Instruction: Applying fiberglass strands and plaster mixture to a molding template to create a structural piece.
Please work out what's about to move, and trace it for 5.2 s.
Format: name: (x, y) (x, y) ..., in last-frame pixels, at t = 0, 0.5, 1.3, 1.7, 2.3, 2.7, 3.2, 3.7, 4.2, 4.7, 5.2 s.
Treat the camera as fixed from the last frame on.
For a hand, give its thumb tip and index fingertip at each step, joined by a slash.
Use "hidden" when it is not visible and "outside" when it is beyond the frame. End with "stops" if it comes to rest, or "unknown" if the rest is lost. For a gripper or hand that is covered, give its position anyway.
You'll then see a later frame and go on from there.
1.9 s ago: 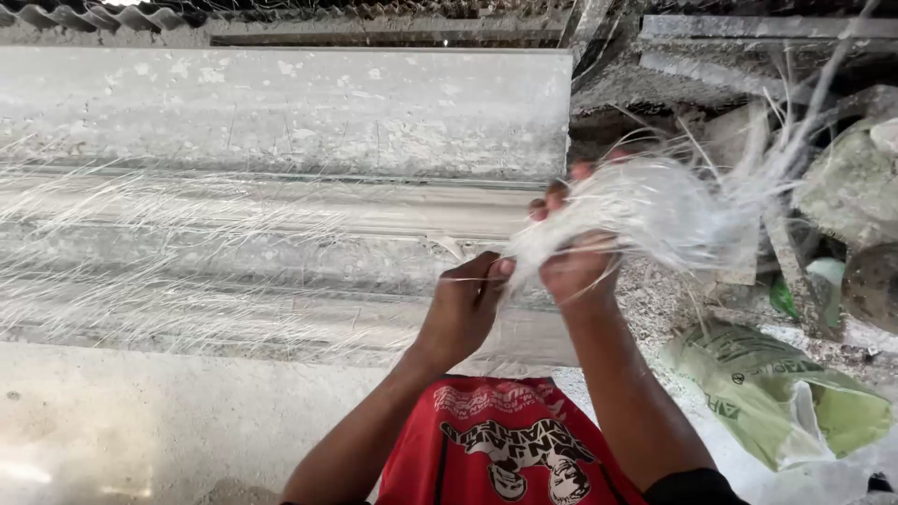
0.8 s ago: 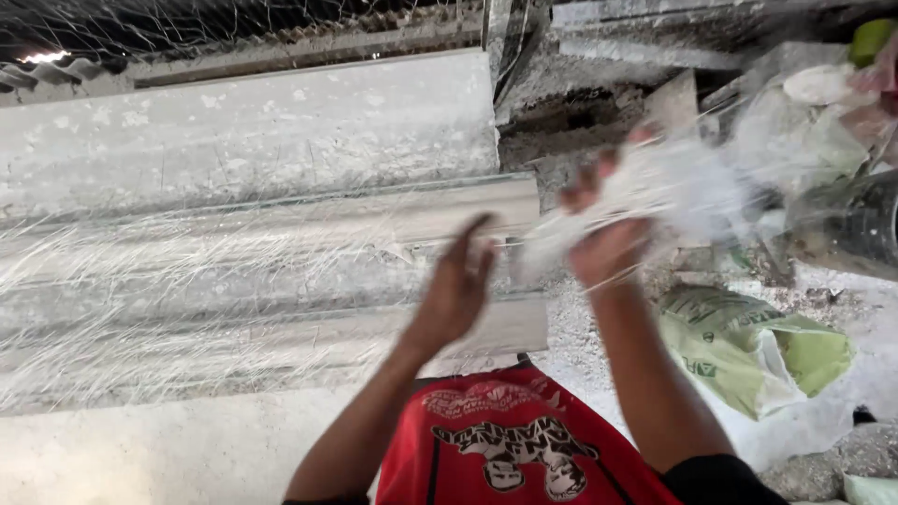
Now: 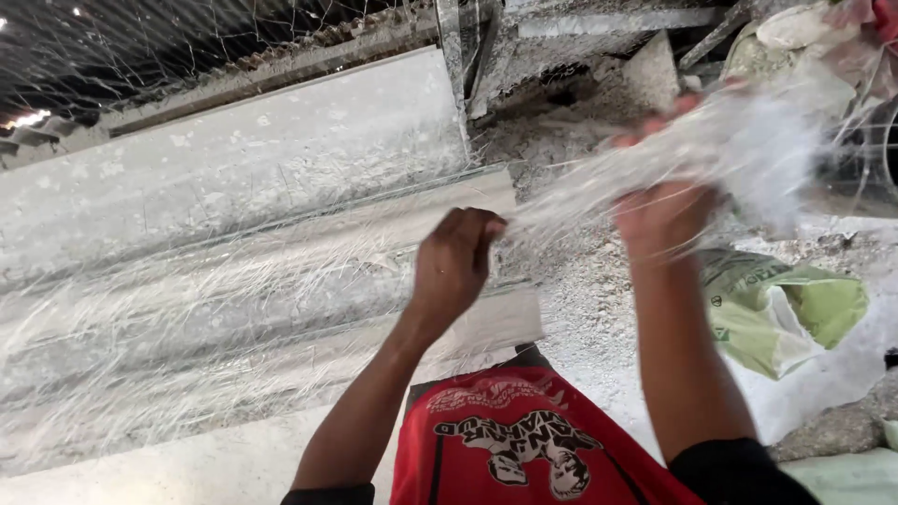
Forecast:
bundle of white fiberglass strands: (709, 147) (733, 186) (658, 185) (848, 154) (597, 79) (480, 140) (124, 273) (24, 294) outside outside outside
left hand: (503, 225)/(500, 226) (461, 225)/(472, 210) (539, 227)/(542, 209) (421, 225)/(417, 236) (295, 279)/(302, 272) (171, 296)/(169, 297) (88, 360)/(120, 362) outside outside outside outside
right hand: (728, 115)/(720, 80) (765, 155)/(761, 118) (686, 158)/(665, 133) (876, 175)/(860, 150) (641, 64)/(613, 39) (494, 110)/(488, 86) (139, 236)/(120, 220) unknown

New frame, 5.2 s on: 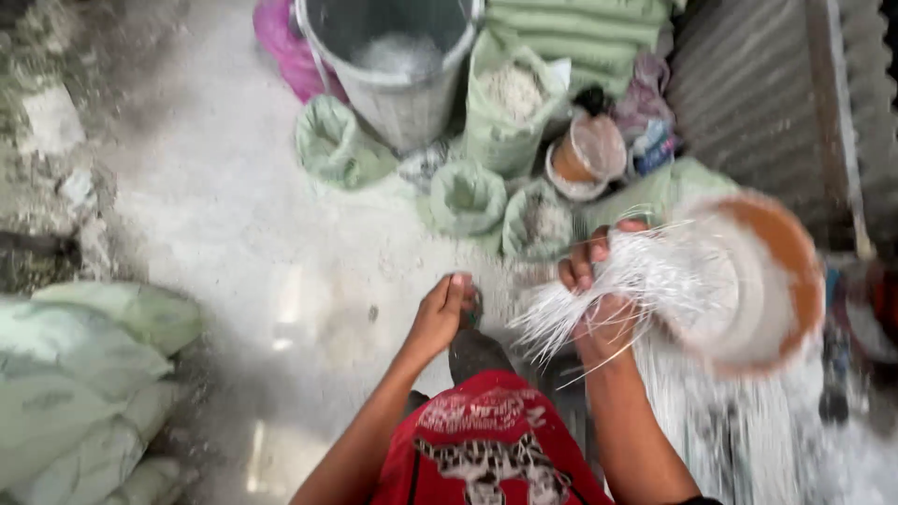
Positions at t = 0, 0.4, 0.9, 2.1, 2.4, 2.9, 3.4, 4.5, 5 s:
bundle of white fiberglass strands: (631, 278) (546, 28) outside outside hidden hidden hidden hidden hidden
white plastic scoop: hidden hidden hidden hidden hidden (745, 220) (866, 241) (670, 167) (843, 154)
left hand: (454, 277)/(470, 277) (354, 76)/(386, 87) outside (520, 66)/(532, 33) (570, 300)/(608, 290) (725, 222)/(705, 231) (842, 231)/(824, 212) (679, 161)/(675, 152) (838, 124)/(830, 124)
right hand: (636, 269)/(632, 228) (549, 8)/outside (417, 21)/(430, 14) (576, 189)/(576, 154) (630, 386)/(642, 344) outside outside/(775, 494) (765, 466)/(767, 448) (770, 490)/(776, 475)

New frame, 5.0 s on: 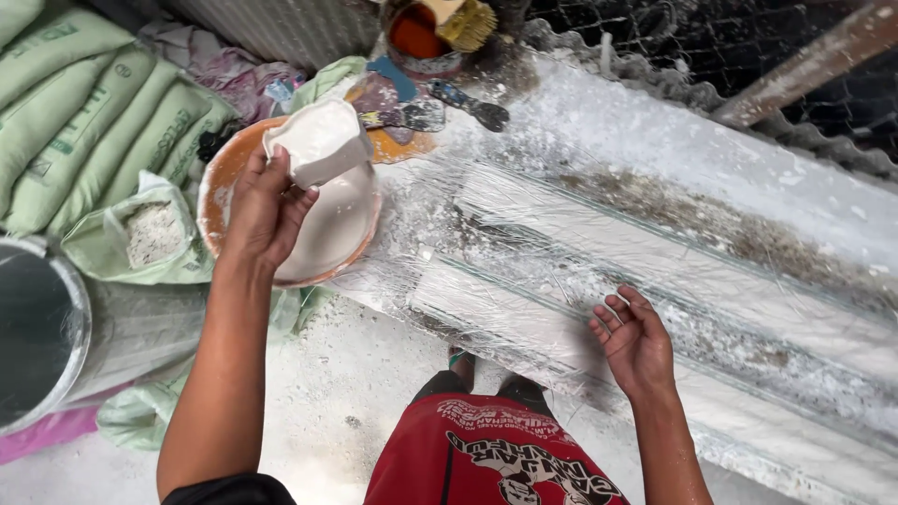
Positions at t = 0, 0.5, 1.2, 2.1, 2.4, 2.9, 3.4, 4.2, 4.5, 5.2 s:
white plastic scoop: (320, 140) (489, 164) (477, 179) (639, 234) (772, 280) outside outside outside outside outside
left hand: (278, 148)/(285, 140) (459, 162)/(452, 151) (462, 181)/(449, 162) (627, 235)/(635, 204) (758, 279)/(775, 249) outside outside outside outside outside
right hand: (636, 305)/(626, 289) (692, 353)/(685, 334) (740, 410)/(736, 389) (826, 504)/(822, 483) outside outside outside outside outside outside

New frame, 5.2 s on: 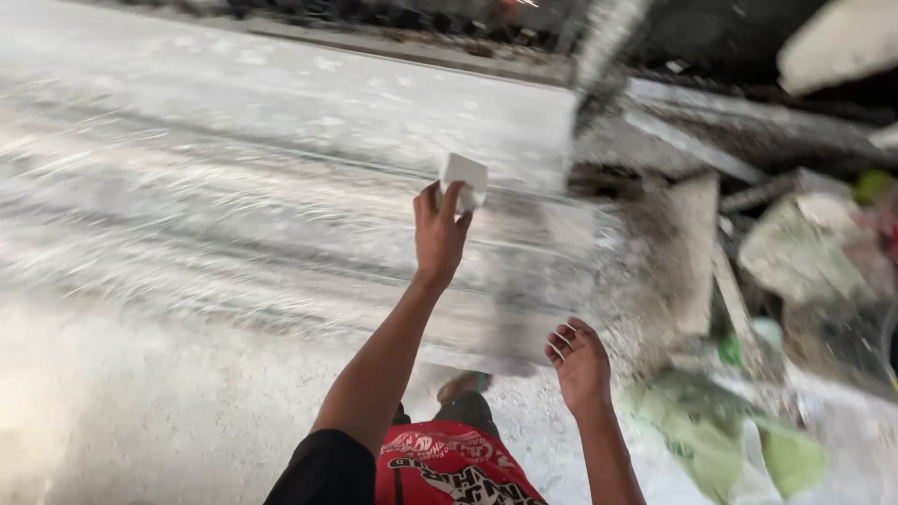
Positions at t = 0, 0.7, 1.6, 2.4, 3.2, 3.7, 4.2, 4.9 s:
white plastic scoop: (464, 182) (79, 385) outside outside outside outside outside outside
left hand: (471, 216)/(459, 183) (65, 419)/(81, 397) outside outside outside outside outside outside
right hand: (579, 332)/(572, 321) (243, 292)/(248, 259) outside outside outside outside outside outside

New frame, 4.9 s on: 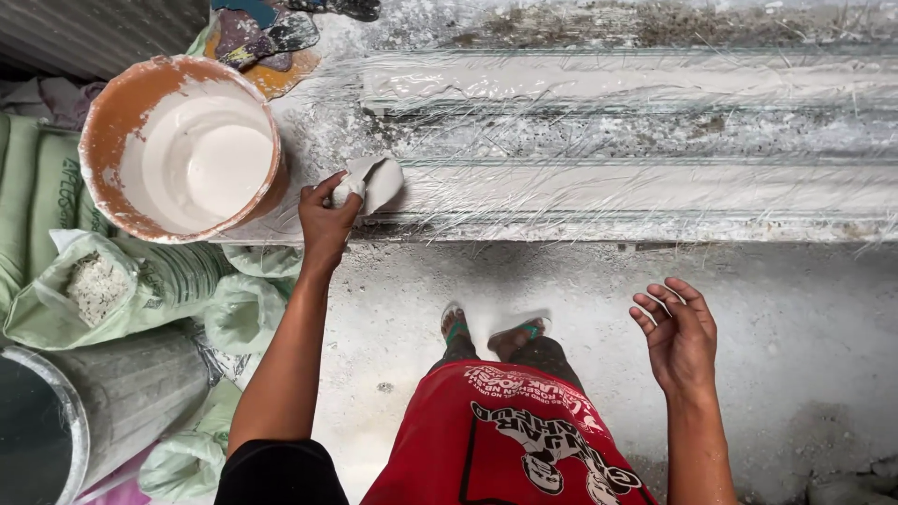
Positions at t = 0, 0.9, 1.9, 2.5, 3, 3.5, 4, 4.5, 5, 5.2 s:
white plastic scoop: (370, 184) (708, 154) outside outside outside outside outside outside (718, 246) (600, 247)
left hand: (356, 197)/(343, 171) (662, 164)/(665, 131) outside outside outside outside outside outside (714, 249)/(696, 236) (609, 247)/(584, 234)
right hand: (671, 300)/(674, 282) outside outside outside outside outside outside outside (838, 224)/(824, 216) (762, 199)/(748, 192)

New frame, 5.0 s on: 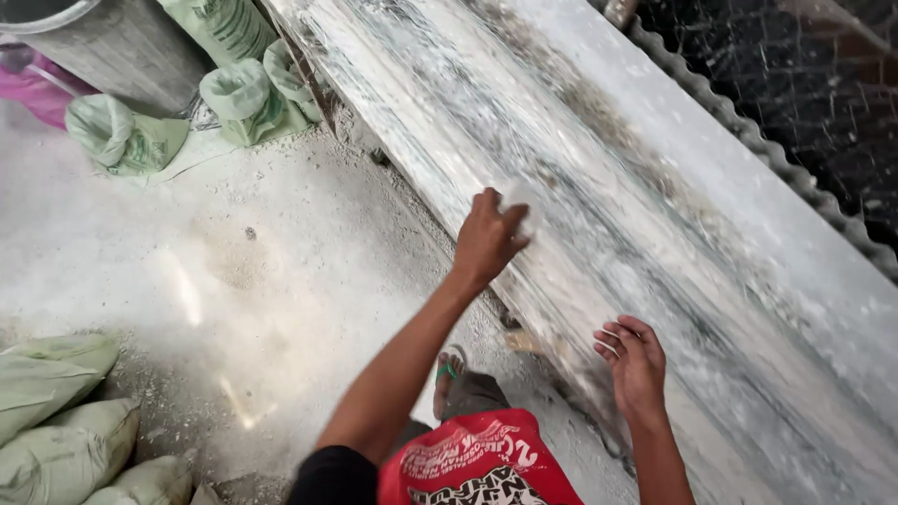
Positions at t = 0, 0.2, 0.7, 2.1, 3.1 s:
white plastic scoop: (518, 208) (449, 110) outside outside hidden
left hand: (528, 241)/(526, 211) (468, 151)/(464, 121) outside outside (657, 397)/(632, 351)
right hand: (627, 335)/(627, 321) (599, 248)/(597, 234) (576, 117)/(571, 109) outside (798, 398)/(785, 351)

